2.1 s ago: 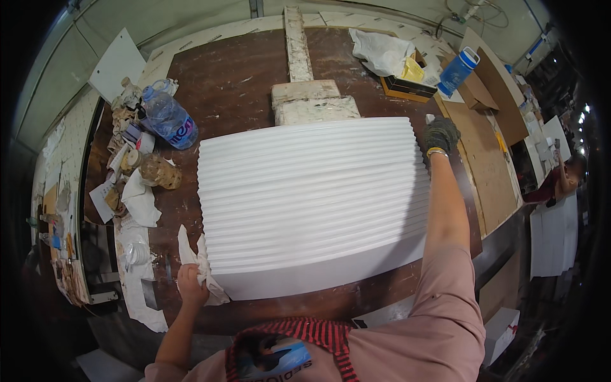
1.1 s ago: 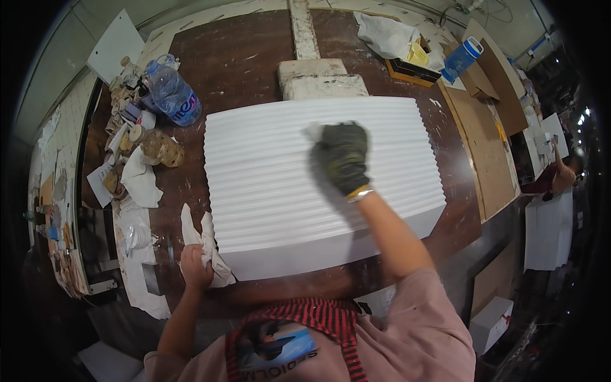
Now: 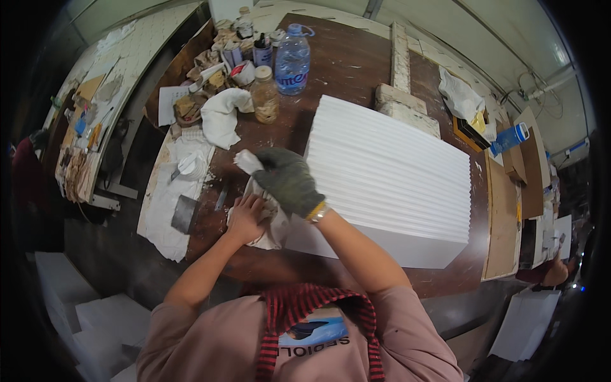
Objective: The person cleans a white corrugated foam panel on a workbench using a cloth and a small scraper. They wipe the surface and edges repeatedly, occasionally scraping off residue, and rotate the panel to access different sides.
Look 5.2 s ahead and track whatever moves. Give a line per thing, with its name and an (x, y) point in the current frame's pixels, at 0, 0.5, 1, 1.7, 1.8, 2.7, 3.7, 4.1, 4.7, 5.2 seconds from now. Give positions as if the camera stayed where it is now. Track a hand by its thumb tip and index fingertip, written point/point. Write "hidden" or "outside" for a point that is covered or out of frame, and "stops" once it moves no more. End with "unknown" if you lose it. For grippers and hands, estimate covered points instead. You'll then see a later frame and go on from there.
cream wiping cloth: (267, 218) (267, 218) (267, 218) (271, 204) (271, 201) (438, 230) (441, 228) (448, 227) (354, 160) (354, 160)
small folded gray sandpaper: (248, 161) (229, 207) (199, 206) (169, 204) (169, 204) (169, 204) (169, 204) (169, 204) (169, 204) (276, 213)
rectangular metal scraper plate: (184, 214) (184, 214) (195, 206) (227, 135) stops
left hand: (265, 219)/(263, 204) (217, 217)/(222, 210) (190, 216)/(178, 204) (274, 223)/(276, 190) (271, 219)/(277, 200) (429, 240)/(446, 222) (432, 230)/(445, 229) (435, 229)/(445, 228) (295, 199)/(296, 192) (163, 200)/(155, 193)
right hand: (258, 174)/(258, 158) (256, 231)/(252, 209) (265, 262)/(265, 248) (304, 282)/(307, 270) (320, 285)/(326, 274) (432, 247)/(447, 228) (424, 250)/(443, 229) (422, 251)/(433, 232) (437, 246)/(439, 242) (444, 245)/(446, 242)

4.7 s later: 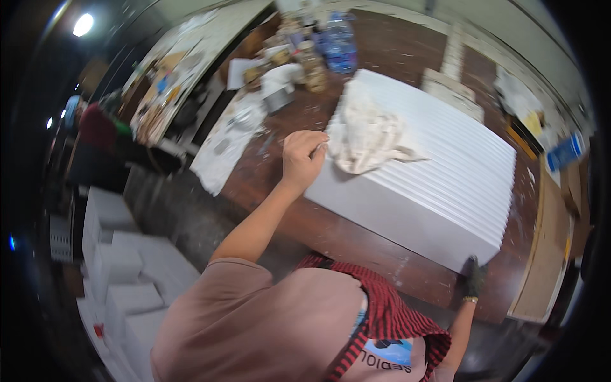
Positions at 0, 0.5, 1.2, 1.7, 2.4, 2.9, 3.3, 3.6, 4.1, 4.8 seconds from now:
small folded gray sandpaper: (221, 146) (300, 158) (479, 197) (501, 235) (507, 210) (504, 217) (505, 224) (507, 224) (499, 237) (512, 184)
left hand: (319, 149)/(320, 142) (223, 151)/(218, 144) (466, 195)/(477, 185) (496, 226)/(505, 227) (496, 212)/(505, 209) (494, 215)/(503, 216) (496, 219)/(506, 221) (497, 221)/(507, 221) (490, 230)/(500, 233) (502, 182)/(508, 179)
right hand: (472, 257)/(477, 255) (480, 259)/(483, 257) (458, 249)/(478, 249) (454, 247)/(475, 244) (455, 249)/(478, 246) (454, 249)/(478, 245) (454, 249)/(477, 245) (453, 249)/(477, 246) stops

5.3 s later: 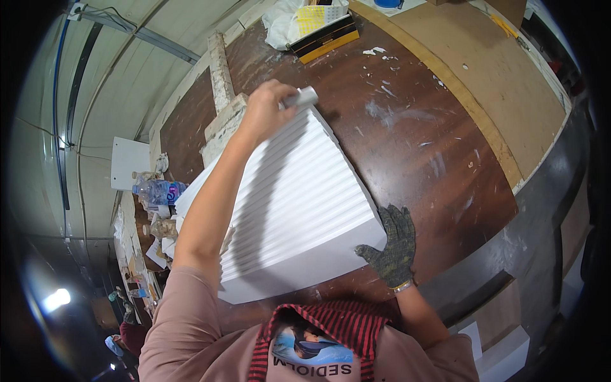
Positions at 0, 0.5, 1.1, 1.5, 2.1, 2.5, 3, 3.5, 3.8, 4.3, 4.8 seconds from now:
small folded gray sandpaper: (302, 97) (295, 98) (314, 113) (329, 125) (287, 88) (335, 135) (280, 90) (286, 83) (292, 85) (303, 100) (302, 104)
left hand: (293, 110)/(297, 95) (292, 113)/(295, 99) (302, 129)/(308, 114) (313, 136)/(318, 119) (286, 104)/(287, 89) (319, 151)/(328, 133) (275, 101)/(273, 89) (284, 97)/(283, 85) (285, 98)/(286, 85) (290, 106)/(291, 94) (290, 112)/(289, 100)

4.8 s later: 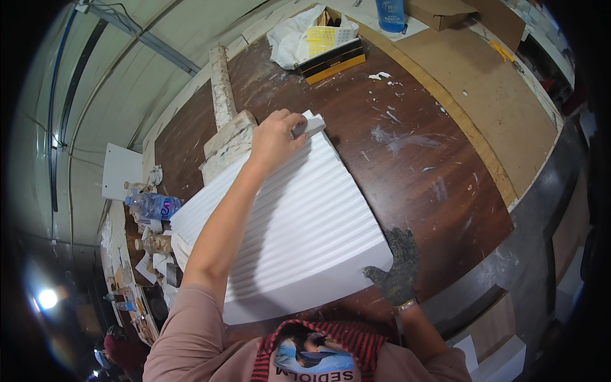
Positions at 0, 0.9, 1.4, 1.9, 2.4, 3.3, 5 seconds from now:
small folded gray sandpaper: (310, 126) (233, 175) (178, 308) hidden hidden hidden hidden
left hand: (297, 134)/(297, 121) (229, 185)/(224, 173) (186, 313)/(178, 315) (175, 310)/(176, 305) (108, 299)/(102, 286) (156, 312)/(150, 293) unknown
right hand: (362, 270)/(389, 235) (375, 248)/(397, 223) (422, 209)/(429, 201) (457, 216)/(474, 199) (477, 305)/(480, 304) (434, 323)/(440, 319) (430, 319)/(431, 315)

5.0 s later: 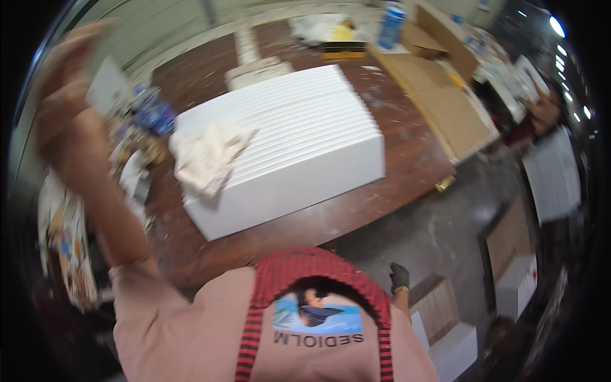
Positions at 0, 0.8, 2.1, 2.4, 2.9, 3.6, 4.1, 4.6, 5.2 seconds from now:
cream wiping cloth: (208, 158) (228, 138) (361, 84) (350, 76) (305, 89) (301, 74) (302, 75) (260, 82) (275, 82)
left hand: (81, 72)/(96, 15) (232, 166)/(226, 139) (365, 102)/(370, 96) (341, 73)/(341, 67) (310, 106)/(310, 100) (320, 82)/(320, 78) (298, 83)/(302, 78) (271, 100)/(272, 94) (274, 100)/(275, 92)
right hand: (391, 268)/(390, 267) (372, 160)/(389, 139) (355, 170)/(363, 138) (356, 169)/(364, 139) (358, 166)/(365, 138) (361, 165)/(367, 139) (362, 165)/(367, 140) stops

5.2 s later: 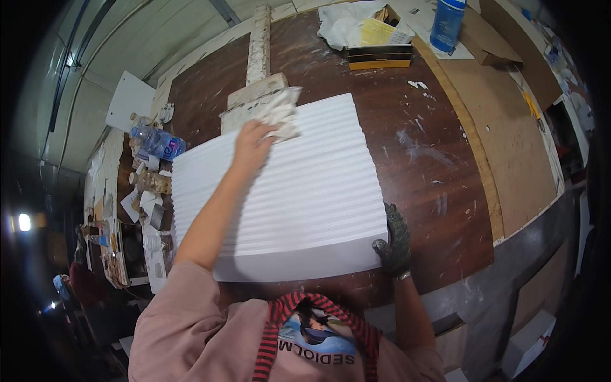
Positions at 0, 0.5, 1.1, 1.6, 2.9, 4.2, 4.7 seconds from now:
cream wiping cloth: (275, 115) (212, 136) (335, 103) (316, 108) (243, 164) (199, 190) (281, 211)
left hand: (272, 141)/(274, 130) (212, 138)/(209, 130) (351, 113)/(349, 107) (330, 117)/(329, 112) (256, 168)/(253, 147) (194, 207)/(200, 194) (287, 234)/(289, 212)
right hand: (369, 242)/(385, 208) (382, 233)/(397, 209) (388, 240)/(403, 221) (384, 243)/(398, 222) (407, 231)/(419, 219) (403, 223)/(411, 210) (403, 222)/(411, 209)

